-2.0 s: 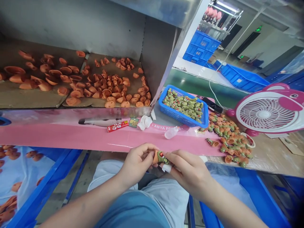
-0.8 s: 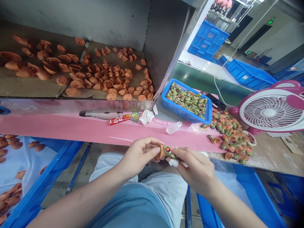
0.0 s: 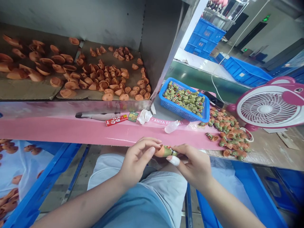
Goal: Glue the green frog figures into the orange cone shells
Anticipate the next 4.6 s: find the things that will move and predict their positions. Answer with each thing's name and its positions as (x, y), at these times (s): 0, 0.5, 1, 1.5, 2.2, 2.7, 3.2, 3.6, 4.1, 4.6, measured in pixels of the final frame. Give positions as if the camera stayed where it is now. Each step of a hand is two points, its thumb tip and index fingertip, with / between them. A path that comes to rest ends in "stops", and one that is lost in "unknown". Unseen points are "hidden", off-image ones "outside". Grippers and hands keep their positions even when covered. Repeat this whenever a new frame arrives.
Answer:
clear plastic glue bottle: (171, 127) (171, 127) (171, 127) (171, 127) (171, 127) (171, 127) (174, 127) (188, 135) (203, 158) (207, 184)
green frog in orange shell: (165, 151) (169, 157) (167, 155) (165, 156) (184, 146) hidden hidden hidden hidden hidden
orange cone shell: hidden hidden hidden hidden hidden hidden hidden (131, 95) (150, 150) (152, 156)
left hand: (156, 148)/(161, 149) (162, 151)/(165, 153) (169, 161)/(167, 147) (168, 162)/(166, 149) (155, 154)/(157, 144) (119, 80)/(122, 76) (128, 61)/(127, 60) (137, 101)/(136, 86) (151, 147)/(153, 145) (153, 152)/(153, 154)
right hand: (170, 157)/(172, 151) (171, 168)/(175, 161) (170, 157)/(178, 163) (168, 156)/(175, 164) (187, 144)/(184, 153) (172, 137)/(179, 126) (169, 130)/(173, 125) (186, 137)/(189, 134) (199, 160)/(199, 151) (195, 186)/(202, 167)

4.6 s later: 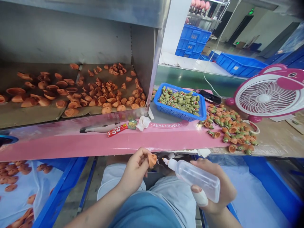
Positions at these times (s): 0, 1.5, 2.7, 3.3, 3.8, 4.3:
clear plastic glue bottle: (196, 179) (185, 178) (183, 176) (184, 175) (184, 172) (183, 169)
right hand: (191, 185)/(196, 164) (182, 182)/(185, 167) (181, 181)/(184, 165) (182, 180)/(184, 165) (182, 175)/(183, 163) (182, 172)/(183, 161)

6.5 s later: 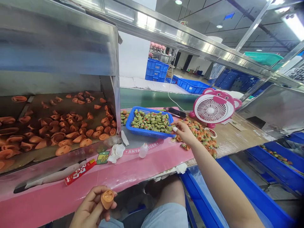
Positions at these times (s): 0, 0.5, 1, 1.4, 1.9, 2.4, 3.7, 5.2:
orange cone shell: (108, 199) (131, 208) (130, 216) (132, 217) (133, 220) (134, 206) (137, 200) (133, 194)
green frog figure: (171, 129) (141, 191) (135, 213) (134, 215) (136, 217) (137, 200) (145, 194) (140, 200)
left hand: (110, 193)/(106, 190) (134, 203)/(133, 201) (133, 213)/(134, 210) (129, 216)/(135, 208) (132, 219)/(137, 211) (135, 200)/(136, 198) (139, 196)/(139, 194) (134, 198)/(134, 185)
right hand: (172, 127)/(171, 125) (155, 195)/(144, 193) (149, 225)/outside outside outside (153, 212)/(138, 209) (154, 199)/(145, 192) (153, 200)/(142, 202)

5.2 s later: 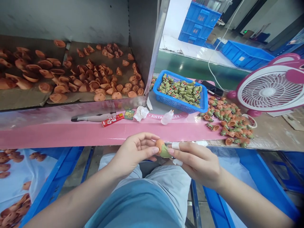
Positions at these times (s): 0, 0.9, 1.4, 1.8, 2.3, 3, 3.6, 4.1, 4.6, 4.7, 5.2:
clear plastic glue bottle: (167, 118) (167, 118) (167, 118) (167, 118) (167, 118) (167, 118) (169, 117) (185, 119) (231, 166) (229, 180) (212, 184)
orange cone shell: (160, 146) (160, 147) (160, 146) (159, 153) (158, 155) hidden hidden hidden hidden hidden hidden
orange cone shell: hidden hidden hidden hidden hidden hidden hidden (128, 112) (156, 152) (157, 153) (158, 154)
left hand: (160, 149)/(160, 140) (161, 153)/(160, 143) (160, 150)/(158, 142) (158, 153)/(157, 153) (160, 152)/(158, 157) (141, 147)/(142, 138) (121, 63)/(122, 61) (130, 109)/(131, 109) (158, 151)/(160, 149) (160, 151)/(162, 149) (160, 151)/(163, 150)
right hand: (179, 156)/(170, 154) (178, 163)/(168, 157) (177, 158)/(167, 153) (171, 152)/(169, 150) (173, 159)/(169, 149) (191, 127)/(197, 119) (164, 122)/(169, 115) (180, 123)/(185, 119) (221, 168)/(219, 154) (218, 184)/(220, 163) (195, 188)/(209, 167)

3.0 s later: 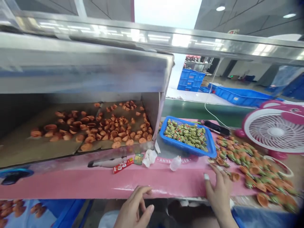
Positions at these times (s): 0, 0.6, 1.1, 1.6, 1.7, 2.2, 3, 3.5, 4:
clear plastic glue bottle: (176, 163) (180, 162) (195, 168) outside outside outside outside outside outside
orange cone shell: hidden hidden (142, 162) (168, 212) (170, 213) (171, 215) (168, 212) stops
left hand: (152, 203)/(153, 190) (138, 117)/(138, 115) (143, 159)/(144, 158) (171, 210)/(172, 207) (173, 210)/(175, 207) (172, 211)/(176, 209) (168, 208)/(173, 206) stops
right hand: (206, 175)/(210, 164) (175, 166)/(179, 158) (191, 171)/(196, 165) outside/(244, 223) outside outside outside outside outside

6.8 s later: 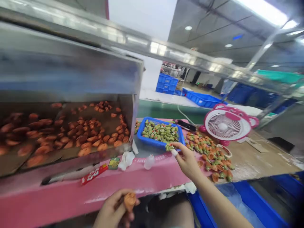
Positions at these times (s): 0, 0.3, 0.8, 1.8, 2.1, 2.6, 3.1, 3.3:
orange cone shell: (130, 201) (141, 209) (142, 212) (144, 212) (145, 215) (148, 218) (147, 211) (147, 211)
green frog figure: (170, 148) (152, 201) (149, 209) (152, 208) (153, 208) (156, 215) (158, 209) (157, 209)
left hand: (136, 196)/(136, 196) (144, 203)/(146, 203) (144, 208)/(146, 211) (146, 209)/(147, 212) (145, 209)/(148, 209) (149, 214)/(150, 214) (135, 226)/(144, 210) outside/(149, 209)
right hand: (172, 150)/(169, 144) (160, 207)/(151, 197) (159, 216)/(148, 204) (161, 215)/(150, 205) (163, 216)/(152, 205) (169, 219)/(153, 211) (162, 218)/(157, 204) (161, 217)/(157, 205)

